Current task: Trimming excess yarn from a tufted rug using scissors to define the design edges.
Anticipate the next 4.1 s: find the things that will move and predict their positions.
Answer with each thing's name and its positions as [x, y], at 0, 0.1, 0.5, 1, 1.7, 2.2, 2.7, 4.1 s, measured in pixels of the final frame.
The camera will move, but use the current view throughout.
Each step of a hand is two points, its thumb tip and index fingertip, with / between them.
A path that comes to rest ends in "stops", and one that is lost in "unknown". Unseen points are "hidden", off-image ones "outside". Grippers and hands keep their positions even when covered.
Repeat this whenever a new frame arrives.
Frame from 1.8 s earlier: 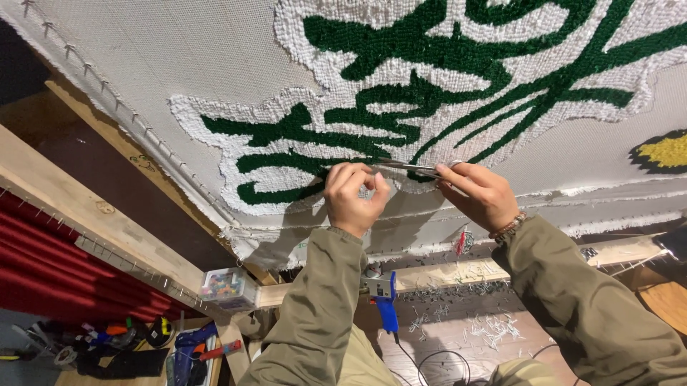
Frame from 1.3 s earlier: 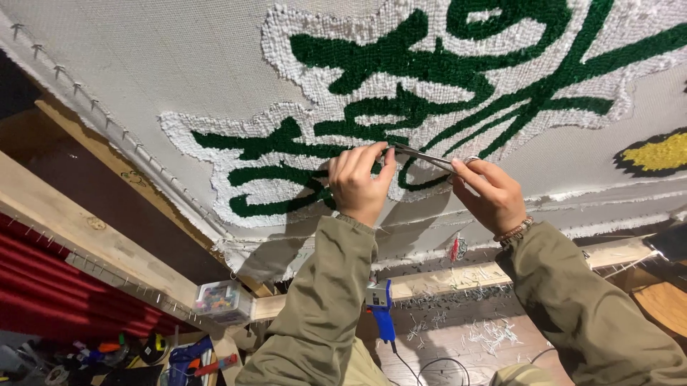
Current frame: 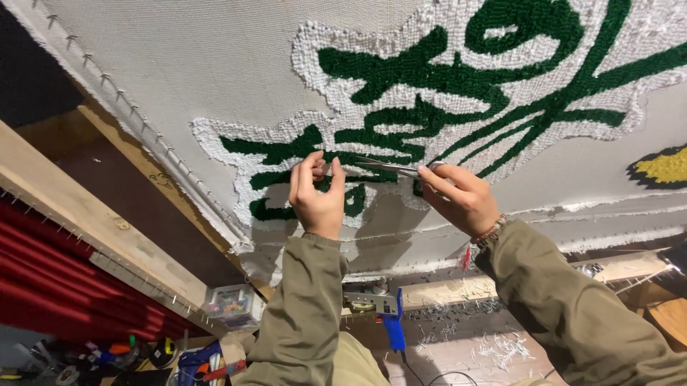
small metal scissors: [395, 168] [383, 164] [372, 157] [373, 157] [369, 156] [368, 155] [369, 162] [363, 165]
left hand: [334, 163]/[323, 156] [330, 160]/[322, 153] [324, 157]/[323, 155] [328, 157]/[322, 154] [324, 156]/[323, 155] [325, 156]/[324, 154] [323, 159]/[324, 159] [314, 166]/[313, 166]
right hand: [427, 181]/[419, 172] [418, 174]/[408, 167] [408, 170]/[396, 162] [407, 169]/[394, 160] [407, 168]/[392, 159] [404, 168]/[391, 158] [405, 171]/[391, 163] [400, 175]/[386, 166]

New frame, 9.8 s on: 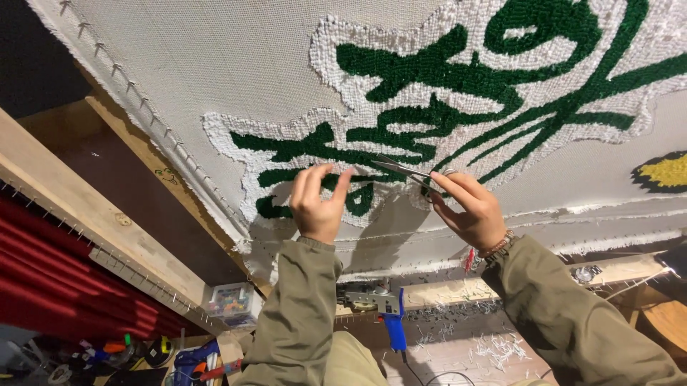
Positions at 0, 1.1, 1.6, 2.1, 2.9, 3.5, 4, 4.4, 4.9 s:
small metal scissors: [411, 174] [379, 167] [380, 171] [374, 169] [424, 176] [393, 189] [388, 191] [415, 204] [425, 211]
left hand: [349, 172]/[334, 170] [333, 164]/[333, 164] [332, 165]/[332, 164] [331, 166]/[331, 166] [352, 194]/[349, 202] [349, 187]/[349, 184] [347, 189]/[348, 187] [367, 193]/[364, 191] [361, 191]/[354, 186]
right hand: [433, 194]/[431, 177] [413, 182]/[401, 174] [415, 185]/[402, 176] [410, 183]/[394, 174] [440, 198]/[441, 179] [427, 203]/[415, 194] [421, 204]/[407, 195] [443, 219]/[436, 202] [443, 230]/[440, 213]

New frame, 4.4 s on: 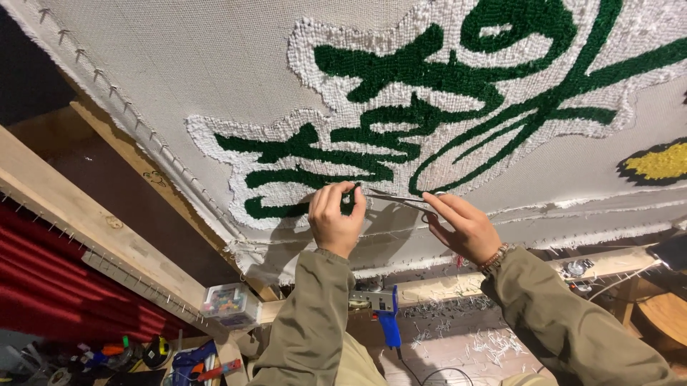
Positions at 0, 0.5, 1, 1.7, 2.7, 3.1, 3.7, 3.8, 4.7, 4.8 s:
small metal scissors: [404, 200] [414, 207] [379, 181] [372, 177] [400, 184] [394, 177] [391, 179] [396, 185] [399, 176] [398, 175]
left hand: [355, 191]/[353, 188] [349, 189]/[342, 184] [334, 176]/[334, 173] [334, 176]/[335, 174] [355, 178]/[351, 176] [351, 175]/[352, 172] [350, 179]/[350, 178] [350, 184]/[350, 184] [357, 175]/[358, 170] [357, 174]/[358, 170]
right hand: [431, 215]/[423, 198] [432, 226]/[428, 209] [410, 196]/[399, 184] [405, 190]/[392, 183] [430, 196]/[422, 184] [425, 188]/[415, 180] [426, 189]/[411, 181] [429, 192]/[417, 185] [431, 189]/[421, 179] [431, 187]/[421, 179]

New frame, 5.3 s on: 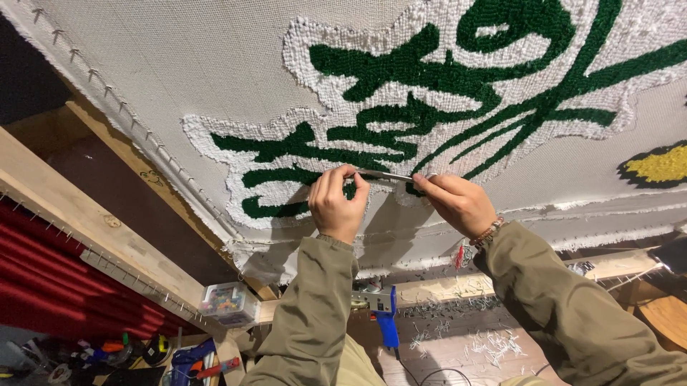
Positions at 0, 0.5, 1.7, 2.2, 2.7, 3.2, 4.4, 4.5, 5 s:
small metal scissors: [394, 176] [396, 176] [396, 174] [404, 184] [444, 208] [462, 253] [435, 293] [427, 299] [445, 294]
left hand: [353, 176]/[353, 171] [353, 175]/[354, 170] [355, 175]/[357, 171] [358, 182]/[358, 182] [380, 207]/[377, 213] [399, 242]/[395, 235] [395, 288]/[394, 304] [400, 294]/[399, 302] [436, 319]/[435, 316]
right hand: [431, 188]/[418, 180] [430, 187]/[420, 179] [430, 187]/[419, 177] [437, 193]/[427, 184] [445, 231]/[448, 214] [448, 283]/[450, 270] [423, 315]/[425, 307] [416, 321]/[422, 309] [423, 320]/[430, 309]

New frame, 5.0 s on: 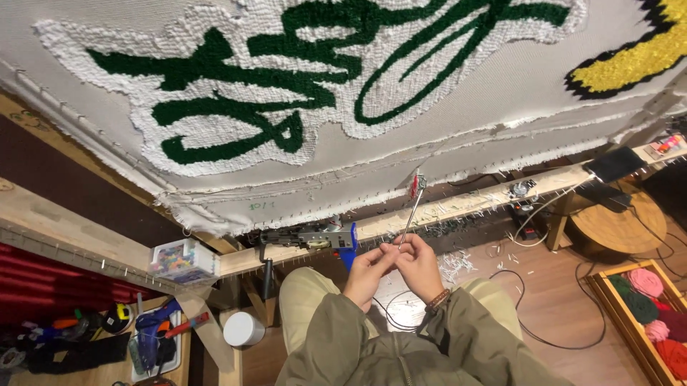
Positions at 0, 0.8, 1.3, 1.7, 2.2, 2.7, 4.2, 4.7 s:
small metal scissors: [408, 225] [494, 197] [486, 201] [470, 218] [340, 293] outside outside [186, 332]
left hand: [400, 249]/[400, 246] [393, 262]/[399, 265] [406, 278]/[409, 286] [403, 301]/[403, 299] [307, 306]/[302, 300] outside outside outside/[155, 382]
right hand: [388, 251]/[394, 240] [491, 203]/[492, 205] [489, 209]/[483, 199] [450, 226]/[450, 238] [319, 321]/[321, 326] outside outside [184, 324]/[190, 324]

